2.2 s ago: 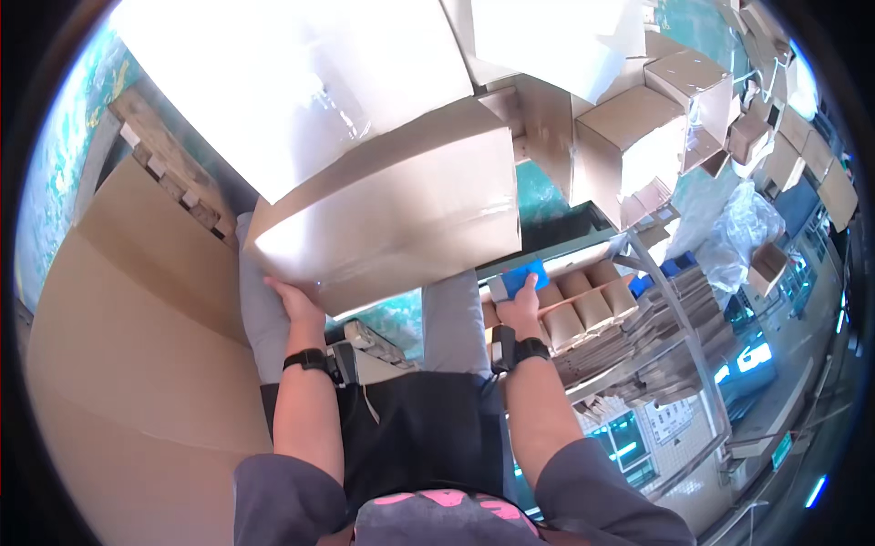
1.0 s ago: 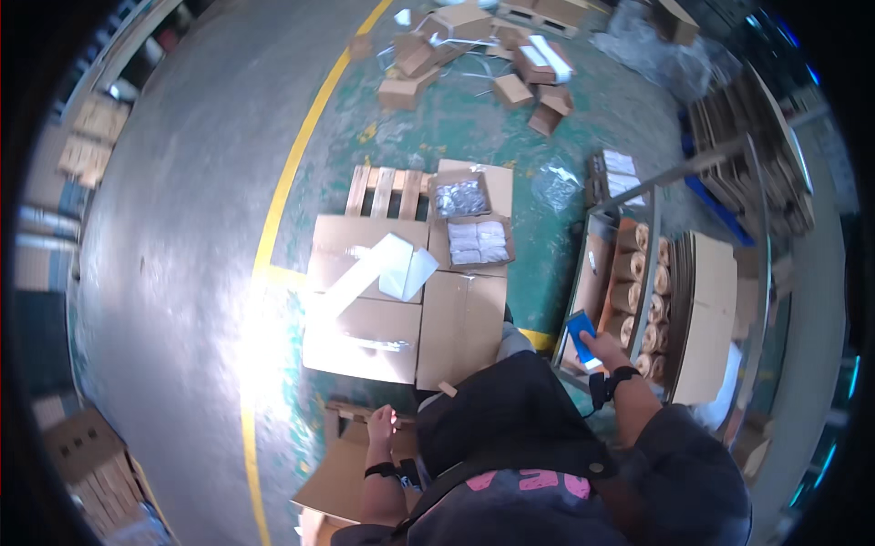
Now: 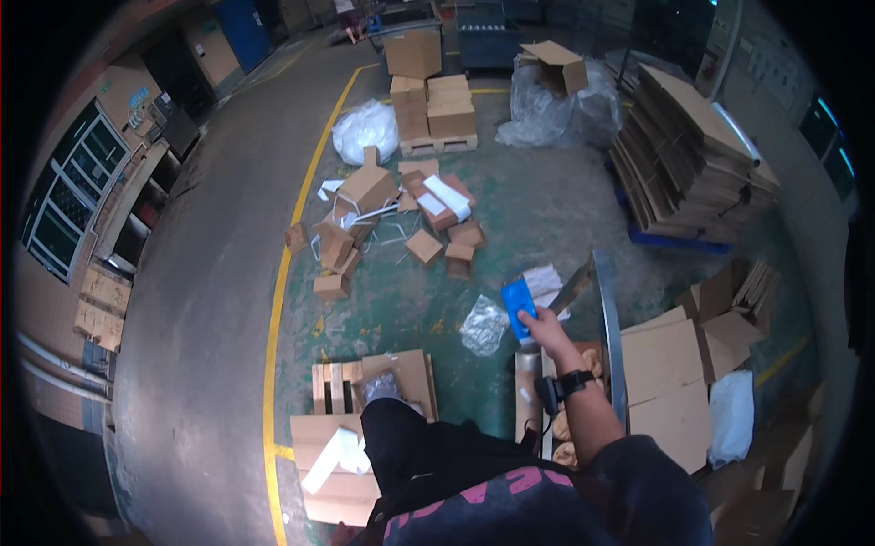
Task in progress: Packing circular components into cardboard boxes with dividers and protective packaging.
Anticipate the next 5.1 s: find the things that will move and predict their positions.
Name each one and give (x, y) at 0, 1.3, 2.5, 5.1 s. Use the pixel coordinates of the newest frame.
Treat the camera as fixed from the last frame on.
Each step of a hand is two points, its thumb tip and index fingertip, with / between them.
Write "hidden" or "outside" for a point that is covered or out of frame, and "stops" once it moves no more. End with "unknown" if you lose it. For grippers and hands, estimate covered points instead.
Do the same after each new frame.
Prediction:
blue tape dispenser: (520, 308) hidden (497, 271) (666, 348)
open-top cardboard carton: (670, 389) (670, 389) (670, 389) (712, 405)
left hand: (342, 509)/(354, 516) (423, 189)/(422, 197) (650, 215)/(648, 216) (754, 416)/(755, 427)
right hand: (519, 313)/(519, 315) (565, 299)/(566, 312) (531, 284)/(524, 281) (732, 340)/(715, 358)

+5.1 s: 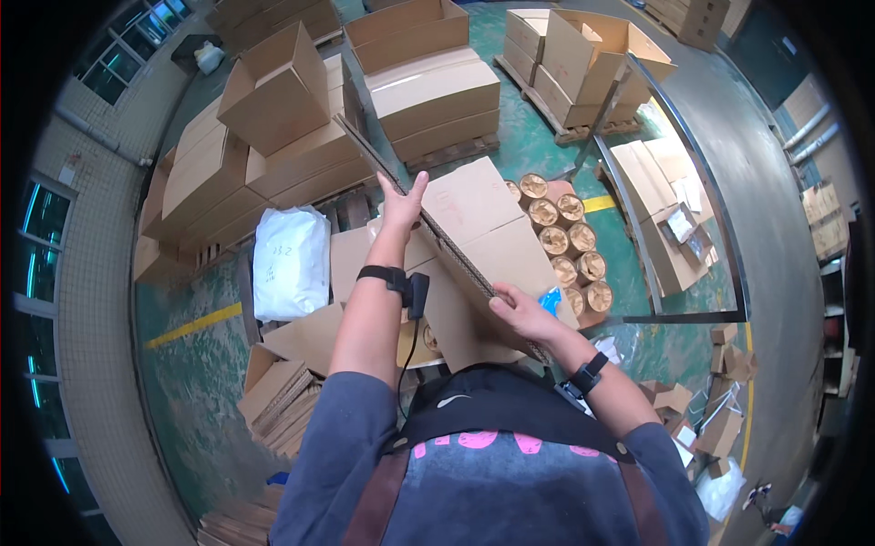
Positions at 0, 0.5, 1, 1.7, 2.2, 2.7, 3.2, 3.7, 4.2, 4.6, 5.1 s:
blue tape dispenser: (550, 302) (550, 302) (550, 302) (550, 302) (550, 302) (550, 302) (550, 302) (550, 302) (552, 320) (589, 246) (513, 235)
open-top cardboard carton: (437, 239) (420, 182) (461, 212) (448, 241) (455, 223) (445, 235) (444, 240) (461, 240) (466, 244) (478, 253) (460, 257)
left hand: (427, 173)/(379, 174) (359, 252)/(353, 208) (356, 236)/(324, 218) (446, 302)/(413, 274) (453, 308)/(430, 301) (437, 236)/(417, 234) (375, 246)/(352, 249) (385, 234)/(371, 245) (376, 242)/(369, 249) (406, 252)/(397, 252) (462, 236)/(457, 234)
right hand: (489, 303)/(495, 285) (544, 120)/(568, 112) (573, 240)/(564, 223) (522, 268)/(502, 219) (530, 258)/(506, 224) (462, 156)/(473, 148) (488, 219)/(487, 187) (528, 191)/(554, 165) (536, 324)/(545, 328) (627, 231)/(611, 244) (537, 208)/(552, 228)

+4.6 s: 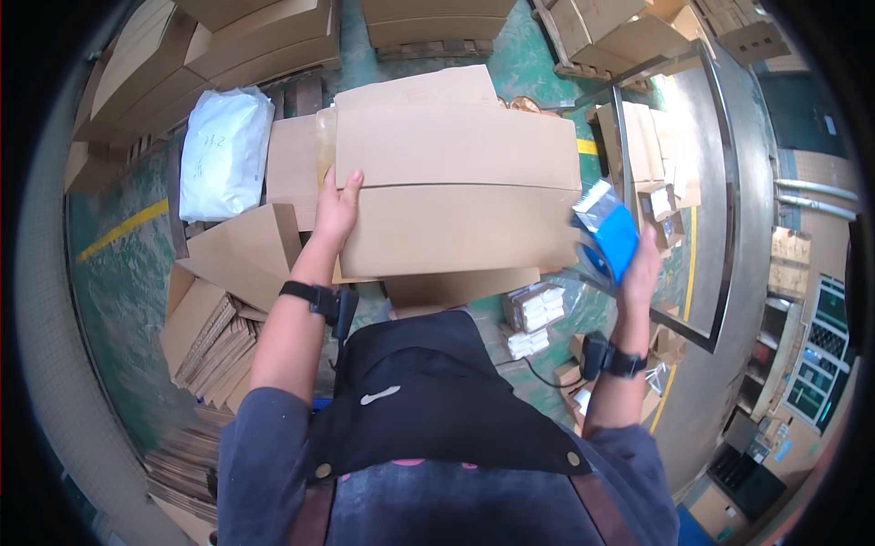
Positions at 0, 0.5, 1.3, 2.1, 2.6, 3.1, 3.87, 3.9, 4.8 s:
blue tape dispenser: (607, 235) (517, 187) (411, 185) (516, 181) (651, 188) (655, 201) (587, 167) (591, 167) (614, 140)
open-top cardboard carton: (458, 191) (437, 199) (437, 199) (458, 193) (485, 183) (481, 181) (495, 175) (500, 175) (467, 222)
left hand: (361, 171)/(349, 165) (442, 165)/(435, 158) (331, 170)/(329, 175) (348, 159)/(338, 176) (342, 161)/(321, 175) (338, 161)/(322, 175) (345, 155)/(325, 174) (348, 153)/(327, 172) (324, 269)/(349, 273)
right hand: (647, 228)/(619, 228) (551, 158)/(558, 184) (432, 153)/(463, 173) (519, 169)/(538, 184) (654, 186)/(659, 196) (651, 200)/(664, 198) (570, 161)/(583, 181) (570, 159)/(582, 179) (582, 263)/(585, 253)

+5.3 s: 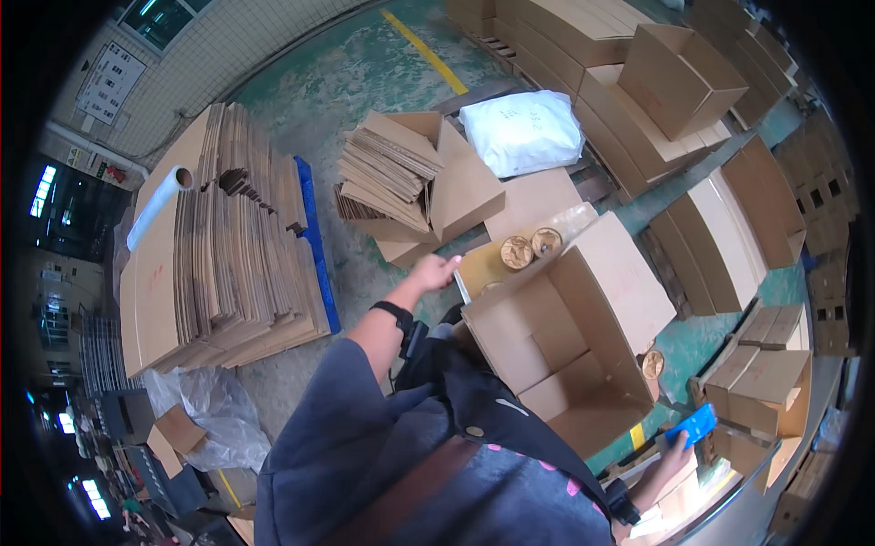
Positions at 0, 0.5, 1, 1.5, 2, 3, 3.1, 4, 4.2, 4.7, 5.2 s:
blue tape dispenser: (693, 427) (645, 467) (621, 510) outside (647, 443) (605, 292) stops
flat cardboard liner sheet: (403, 136) (408, 149) (534, 213) (553, 344) (554, 354) stops
cardboard grid divider: hidden hidden hidden hidden hidden hidden hidden hidden (404, 210) (421, 217) (413, 219)
stack of cardboard sheets: (390, 171) (390, 171) (390, 171) (390, 171) (390, 171) (390, 171) (390, 171) (403, 131) (406, 133) stops
left hand: (458, 260)/(449, 268) (391, 166)/(395, 152) (408, 131)/(427, 120) (537, 324)/(533, 314) (507, 360)/(507, 347) (336, 222)/(345, 239) (343, 226)/(336, 239) (398, 191)/(398, 202) (400, 190)/(413, 206) (399, 194)/(414, 207) (399, 198)/(408, 200)
right hand: (685, 433)/(684, 429) (644, 477)/(643, 471) (619, 518)/(621, 512) outside (631, 457)/(643, 449) (552, 249)/(553, 239) (480, 242)/(479, 234) (430, 172)/(420, 149) (432, 175)/(424, 154) stops

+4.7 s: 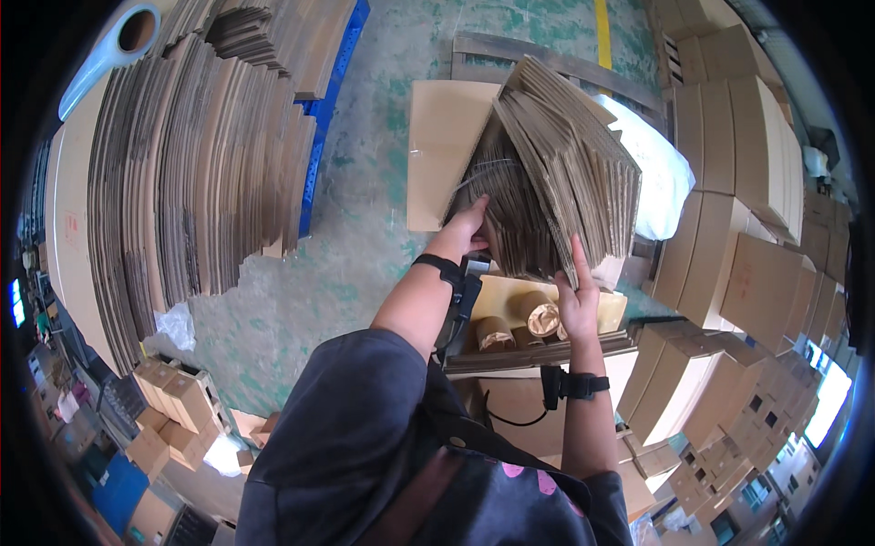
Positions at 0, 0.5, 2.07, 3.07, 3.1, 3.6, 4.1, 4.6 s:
open-top cardboard carton: (522, 416) (522, 416) (522, 416) (522, 416) (522, 416) (518, 463) (508, 462) (505, 464)
cardboard grid divider: (485, 235) (479, 251) (640, 512) (507, 435) (507, 435) (521, 469) stops
stack of cardboard sheets: (574, 167) (570, 169) (569, 211) stops
left hand: (482, 193)/(484, 211) (483, 216)/(490, 219) outside/(664, 497) (504, 434)/(530, 414) (504, 430)/(527, 411) (493, 473)/(511, 452) (456, 472)/(470, 472) (465, 482)/(469, 478)
right hand: (561, 277)/(574, 237) (564, 278)/(577, 239) outside/(656, 507) (495, 462)/(506, 454) (494, 460)/(504, 451) (483, 542)/(489, 534) (452, 457)/(462, 460) (459, 446)/(476, 441)

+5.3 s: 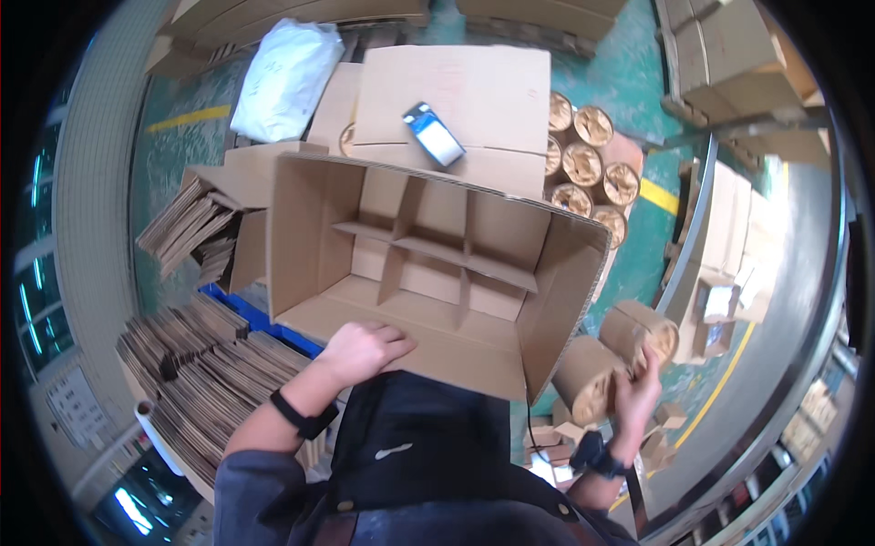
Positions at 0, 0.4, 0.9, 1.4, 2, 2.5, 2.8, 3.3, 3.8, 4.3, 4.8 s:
open-top cardboard carton: (431, 273) (363, 263) (395, 244) (392, 252) (396, 248) (408, 259) (452, 279) (491, 232) (484, 219) (441, 269) (413, 264)
paper-wrapped round component: (638, 334) (549, 284) (359, 188) (386, 186) (376, 198) stops
paper-wrapped round component: (588, 381) (493, 428) (355, 268) stops
paper-wrapped round component: (619, 183) (619, 183) (619, 183) (619, 183) (619, 183) (619, 183) (619, 183) (619, 183) (616, 188) (637, 278) (619, 348)
paper-wrapped round component: (610, 224) (610, 224) (610, 224) (610, 224) (610, 224) (610, 224) (610, 224) (610, 224) (601, 225) (595, 314) (515, 462)
left hand: (394, 363)/(409, 343) (349, 347)/(340, 333) (302, 261)/(309, 240) (304, 264)/(310, 241) (304, 258)/(310, 235) (292, 263)/(277, 235) (402, 201)/(391, 143) (434, 161)/(419, 174) (443, 167)/(419, 179) (451, 162)/(434, 174) (437, 246)/(421, 255)
right hand: (624, 374)/(647, 342) (554, 420)/(616, 325) (355, 239)/(343, 194) (386, 209)/(375, 180) (378, 237)/(367, 221) (383, 248)/(391, 201) (641, 316)/(641, 313) (611, 204)/(607, 190) (606, 210)/(606, 200) (616, 310)/(629, 297) (587, 421)/(621, 382)

